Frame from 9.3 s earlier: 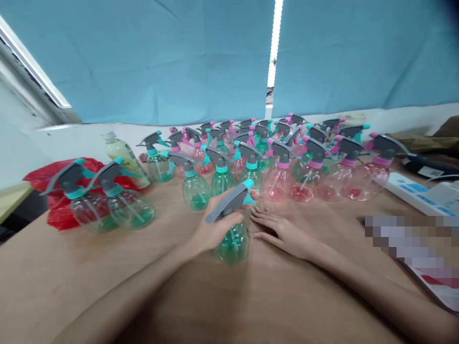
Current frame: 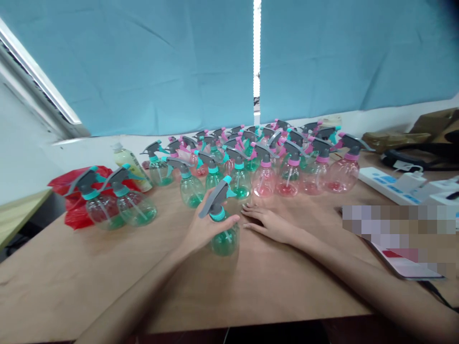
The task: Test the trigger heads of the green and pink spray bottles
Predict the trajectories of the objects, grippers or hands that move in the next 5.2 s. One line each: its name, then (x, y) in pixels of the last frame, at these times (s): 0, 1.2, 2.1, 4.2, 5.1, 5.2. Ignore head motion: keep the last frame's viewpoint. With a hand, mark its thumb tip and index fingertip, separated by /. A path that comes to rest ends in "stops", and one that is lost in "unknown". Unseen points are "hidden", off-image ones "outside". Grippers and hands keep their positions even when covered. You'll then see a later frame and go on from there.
green spray bottle with grey trigger head: (223, 227) hidden (159, 205) (163, 195) stops
green spray bottle with grey trigger head: (133, 203) (133, 203) (133, 203) (133, 203) (143, 193) (141, 192)
right hand: (246, 228)/(238, 212) (205, 206)/(207, 199) (151, 221)/(170, 194) (156, 208)/(172, 186) stops

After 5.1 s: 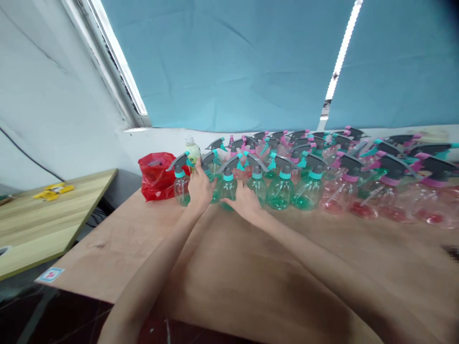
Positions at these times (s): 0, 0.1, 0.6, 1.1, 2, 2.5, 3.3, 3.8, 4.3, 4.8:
green spray bottle with grey trigger head: (257, 184) (257, 184) (257, 184) (256, 183) (269, 198) (262, 198) (266, 209) (273, 220) (282, 224) (283, 225)
left hand: (215, 177)/(199, 158) (214, 179)/(197, 160) (209, 184)/(185, 164) (257, 192)/(250, 176) (262, 195)/(252, 187) (233, 189)/(221, 176) (237, 182)/(211, 177) (298, 212)/(286, 181) (301, 207)/(311, 190) (301, 211)/(303, 206)
right hand: (224, 199)/(236, 180) (224, 199)/(236, 179) (223, 202)/(236, 175) (296, 198)/(297, 200) (267, 219)/(281, 193) (256, 204)/(269, 186) (254, 222)/(272, 199) (263, 238)/(269, 205) (309, 242)/(301, 216) (315, 243)/(306, 215)

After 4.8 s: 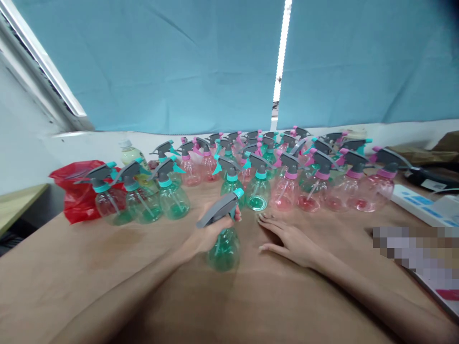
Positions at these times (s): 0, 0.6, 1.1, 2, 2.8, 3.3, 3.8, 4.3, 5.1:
left hand: (234, 223)/(239, 217) (240, 218)/(249, 207) (240, 218)/(249, 205) (238, 220)/(246, 216) (242, 215)/(252, 203) (242, 215)/(251, 204) (237, 219)/(247, 208) (236, 219)/(241, 216) (242, 215)/(250, 208)
right hand: (263, 250)/(258, 221) (264, 245)/(258, 221) (268, 242)/(260, 222) (269, 241)/(261, 222) (269, 240)/(260, 222) (268, 246)/(261, 221) unknown

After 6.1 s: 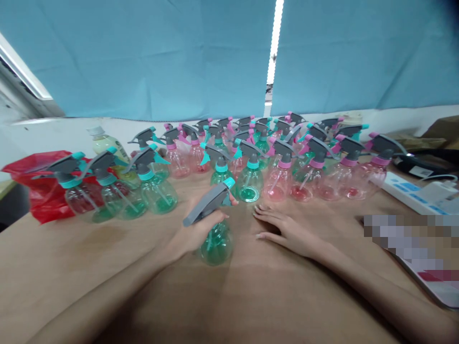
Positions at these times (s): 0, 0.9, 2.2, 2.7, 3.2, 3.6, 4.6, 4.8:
green spray bottle with grey trigger head: (214, 234) (216, 234) (214, 237) (214, 237) (218, 238) (215, 245) (187, 195) (186, 190)
left hand: (226, 214)/(232, 205) (230, 212)/(242, 194) (224, 217)/(236, 207) (226, 214)/(236, 208) (235, 211)/(234, 193) (234, 229)/(222, 187) (195, 188)/(188, 185) (193, 183)/(187, 178)

